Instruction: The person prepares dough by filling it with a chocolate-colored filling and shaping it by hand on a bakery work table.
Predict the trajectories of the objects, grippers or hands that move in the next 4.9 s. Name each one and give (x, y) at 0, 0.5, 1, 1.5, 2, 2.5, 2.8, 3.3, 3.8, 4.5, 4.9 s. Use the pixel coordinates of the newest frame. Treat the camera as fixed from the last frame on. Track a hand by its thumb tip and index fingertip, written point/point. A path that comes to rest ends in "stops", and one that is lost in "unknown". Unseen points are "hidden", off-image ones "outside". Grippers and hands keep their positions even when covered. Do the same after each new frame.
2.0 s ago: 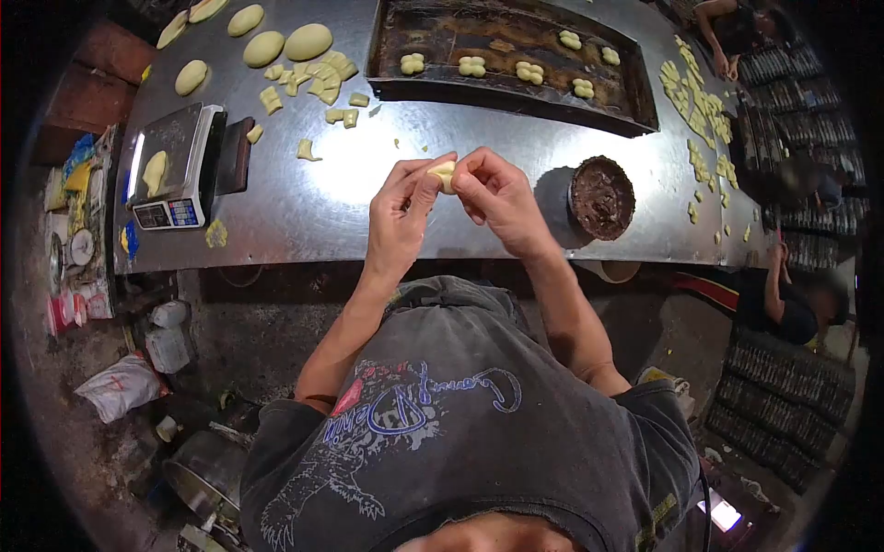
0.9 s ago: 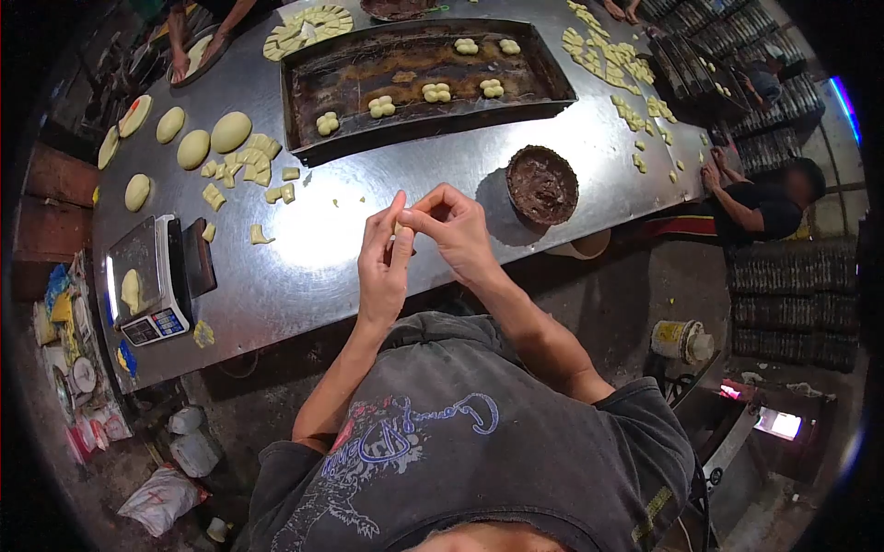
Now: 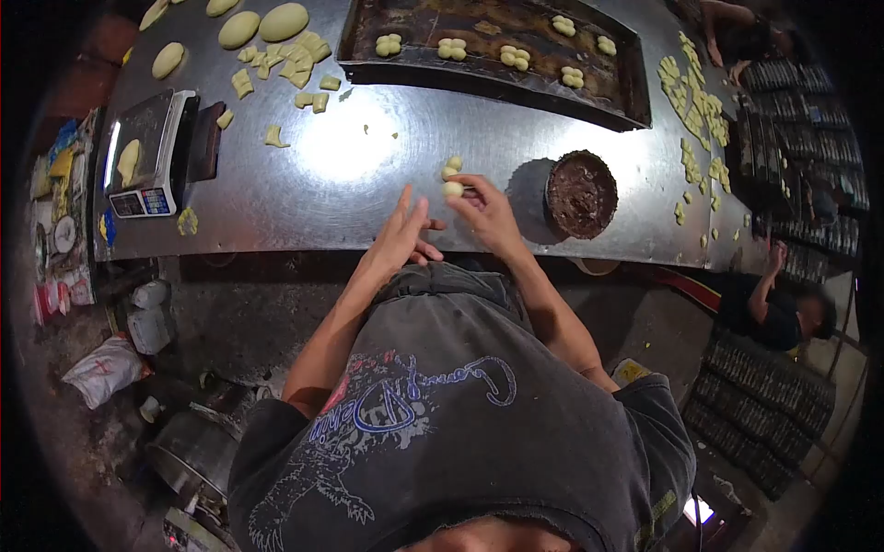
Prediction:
small yellow dough piece: (303, 99) (303, 99) (307, 100) (330, 176) (470, 178) (560, 190) (562, 179) (437, 141) (327, 180) (430, 171) (464, 191)
left hand: (418, 196)/(427, 201) (319, 172)/(326, 170) (310, 107)/(311, 101) (318, 170)/(323, 156) (479, 215)/(483, 187) (504, 207)/(504, 197) (532, 188)/(528, 169) (432, 155)/(438, 134) (317, 167)/(340, 176) (424, 150)/(446, 158) (444, 163)/(472, 206)
right hand: (451, 201)/(450, 181) (447, 183)/(474, 158) (421, 226)/(428, 215) (328, 186)/(336, 173) (458, 195)/(454, 183) (554, 199)/(561, 190) (585, 169)/(566, 166) (446, 161)/(442, 140) (320, 202)/(322, 183) (434, 176)/(438, 167) (468, 180)/(468, 175)

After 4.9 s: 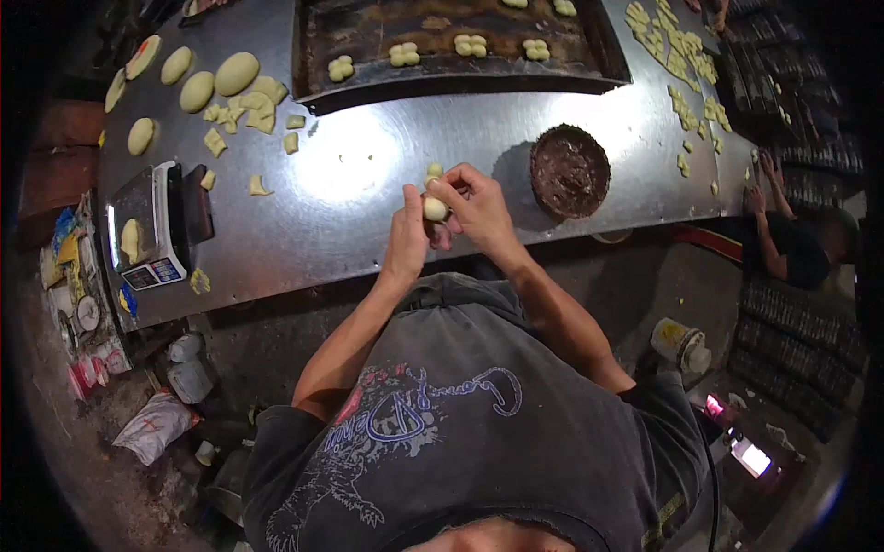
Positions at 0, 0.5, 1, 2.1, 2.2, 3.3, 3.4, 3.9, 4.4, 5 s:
small yellow dough piece: (435, 207) (450, 166) (439, 182) hidden hidden hidden hidden hidden hidden hidden
small yellow dough piece: hidden hidden hidden hidden hidden (258, 102) (260, 99) (306, 144) (373, 219) (388, 233)
small yellow dough piece: hidden hidden hidden hidden hidden hidden hidden (308, 164) (359, 216) (359, 216)
small yellow dough piece: hidden hidden hidden hidden hidden hidden hidden (295, 178) (355, 235) (355, 235)
small yellow dough piece: hidden hidden hidden hidden hidden hidden hidden (302, 193) (326, 228) (326, 228)
left hand: (405, 187)/(449, 219) (427, 192)/(417, 159) (424, 194)/(430, 175) (409, 224)/(384, 194) (400, 217)/(378, 192) (272, 102)/(260, 100) (275, 100)/(259, 99) (277, 158)/(297, 127) (306, 233)/(307, 222) (365, 187)/(394, 172)
right hand: (435, 197)/(436, 190) (445, 174)/(449, 158) (439, 197)/(431, 171) (560, 43)/(583, 34) (560, 35)/(578, 26) (397, 265)/(400, 254) (395, 271)/(397, 259) (382, 258)/(385, 250) (373, 219)/(374, 203) (390, 235)/(384, 224)

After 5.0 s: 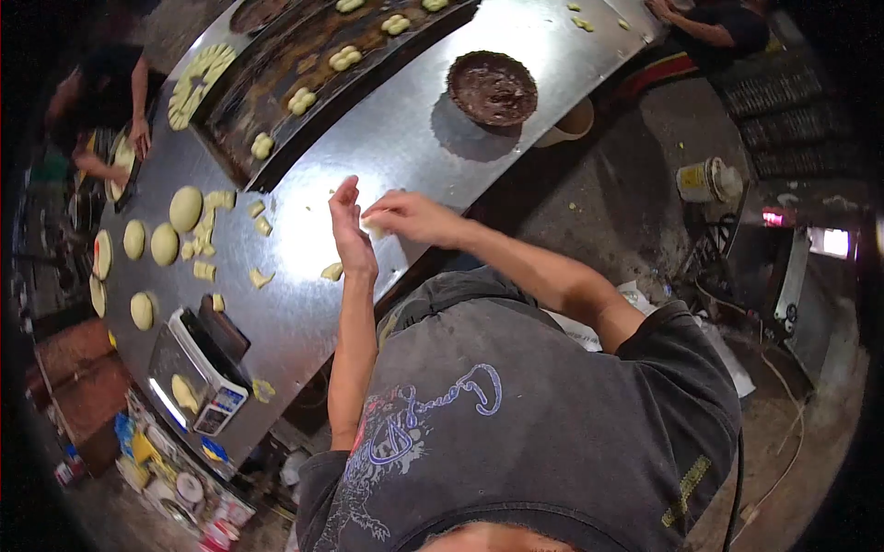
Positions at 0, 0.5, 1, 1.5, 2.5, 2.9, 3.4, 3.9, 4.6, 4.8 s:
small yellow dough piece: (373, 225) (412, 176) (476, 122) (403, 128) (368, 217) (402, 188) (406, 156) (383, 174) (380, 220) (371, 224)
left hand: (330, 201)/(347, 179) (479, 139)/(463, 108) (468, 157)/(445, 138) (410, 129)/(405, 125) (318, 225)/(353, 231) (376, 195)/(377, 166) (395, 139)/(399, 114) (371, 161)/(372, 146) (305, 256)/(372, 213) (302, 260)/(367, 227)
right hand: (374, 224)/(365, 221) (446, 138)/(429, 128) (488, 107)/(486, 100) (424, 99)/(401, 94) (342, 262)/(338, 244) (380, 189)/(377, 181) (405, 145)/(401, 136) (375, 156)/(372, 155) (346, 230)/(347, 218) (344, 249)/(323, 233)

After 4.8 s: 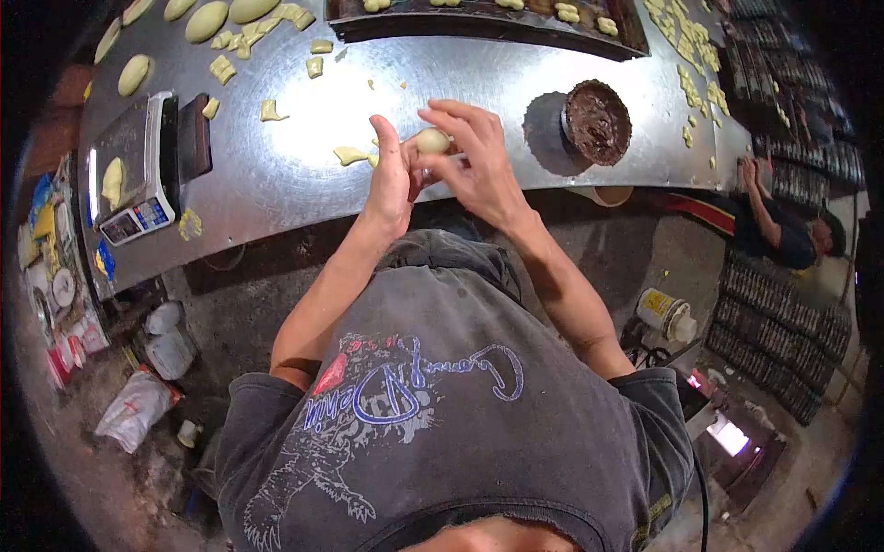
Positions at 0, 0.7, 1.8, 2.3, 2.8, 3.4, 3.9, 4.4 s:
small yellow dough piece: (432, 141) (452, 120) stops
small yellow dough piece: (386, 143) (385, 143) (579, 137) (580, 109) (477, 99) (387, 156) (408, 136) (461, 133)
left hand: (372, 120)/(449, 142) (302, 185)/(317, 173) (576, 157)/(579, 123) (574, 108)/(570, 104) (494, 95)/(490, 88) (372, 128)/(398, 140) (409, 126)/(424, 117) (432, 103)/(480, 132)
right hand: (430, 145)/(431, 114) (378, 150)/(373, 143) (596, 133)/(593, 127) (608, 99)/(590, 96) (497, 105)/(483, 102) (384, 167)/(388, 153) (413, 134)/(417, 127) (470, 116)/(471, 109)

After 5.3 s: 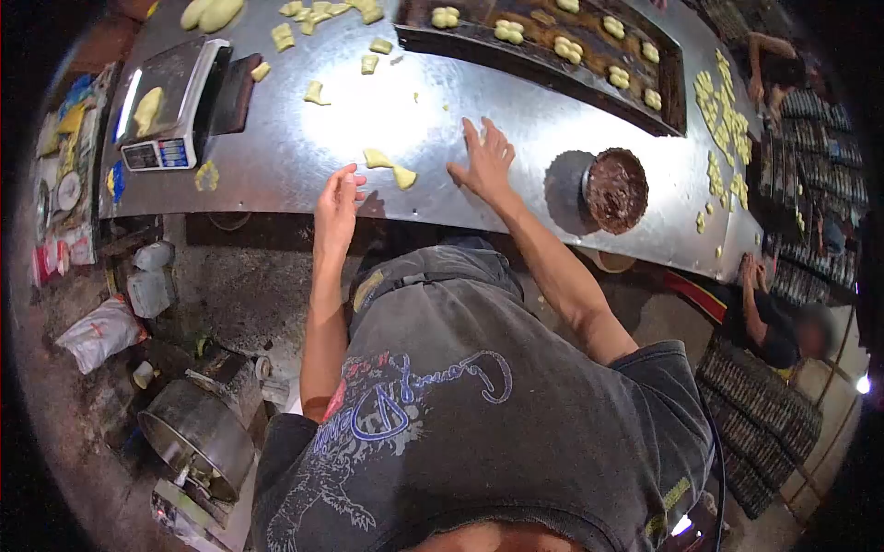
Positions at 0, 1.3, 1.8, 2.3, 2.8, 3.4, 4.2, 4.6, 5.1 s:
small yellow dough piece: (403, 177) hidden (592, 185) (587, 138) (489, 149) (438, 173) (577, 166) (547, 174) (498, 151)
left hand: (350, 174)/(357, 166) (597, 258)/(615, 211) (563, 213)/(563, 193) (590, 159)/(588, 147) (484, 162)/(488, 142) (442, 138)/(454, 158) (593, 134)/(597, 176) (513, 142)/(549, 180) (474, 148)/(468, 130)
right hand: (459, 158)/(470, 125) (573, 210)/(565, 190) (594, 189)/(599, 179) (620, 160)/(603, 130) (516, 128)/(499, 129) (432, 189)/(446, 168) (593, 165)/(606, 161) (553, 183)/(556, 164) (496, 145)/(503, 139)

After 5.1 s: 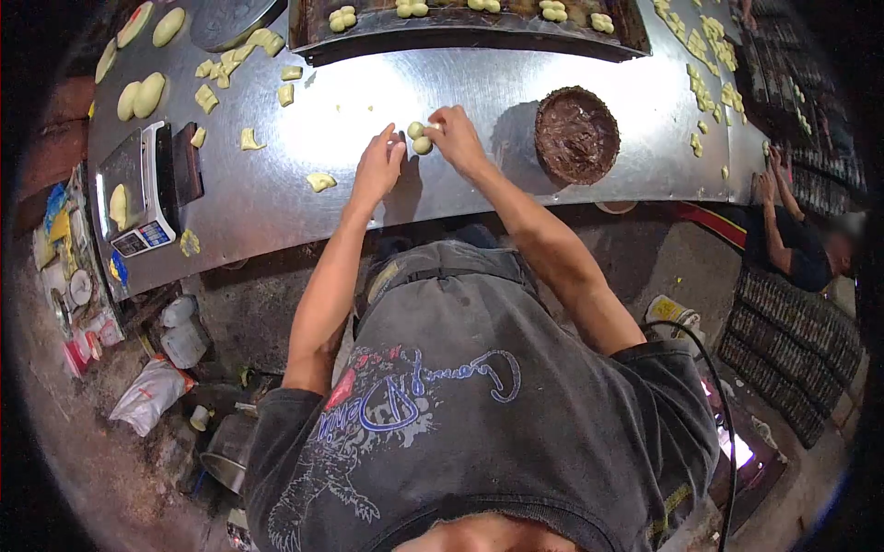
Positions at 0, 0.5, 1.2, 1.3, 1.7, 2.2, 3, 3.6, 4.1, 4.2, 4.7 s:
small yellow dough piece: (320, 181) (307, 182) (427, 138) (449, 129) (524, 180) (555, 145) (326, 166) (315, 176) (380, 143) (397, 146) (434, 170)
left hand: (401, 144)/(393, 126) (330, 184)/(322, 172) (398, 139)/(404, 125) (410, 133)/(435, 113) (559, 195)/(572, 153) (500, 135)/(500, 123) (321, 180)/(319, 159) (288, 175)/(331, 163) (357, 130)/(404, 125) (362, 135)/(429, 134) (408, 172)/(422, 165)
right hand: (426, 130)/(434, 121) (405, 150)/(418, 131) (427, 146)/(436, 119) (461, 136)/(463, 118) (538, 163)/(521, 149) (559, 131)/(554, 132) (335, 156)/(327, 143) (316, 196)/(328, 184) (379, 166)/(388, 147) (415, 144)/(425, 127) (435, 174)/(430, 155)

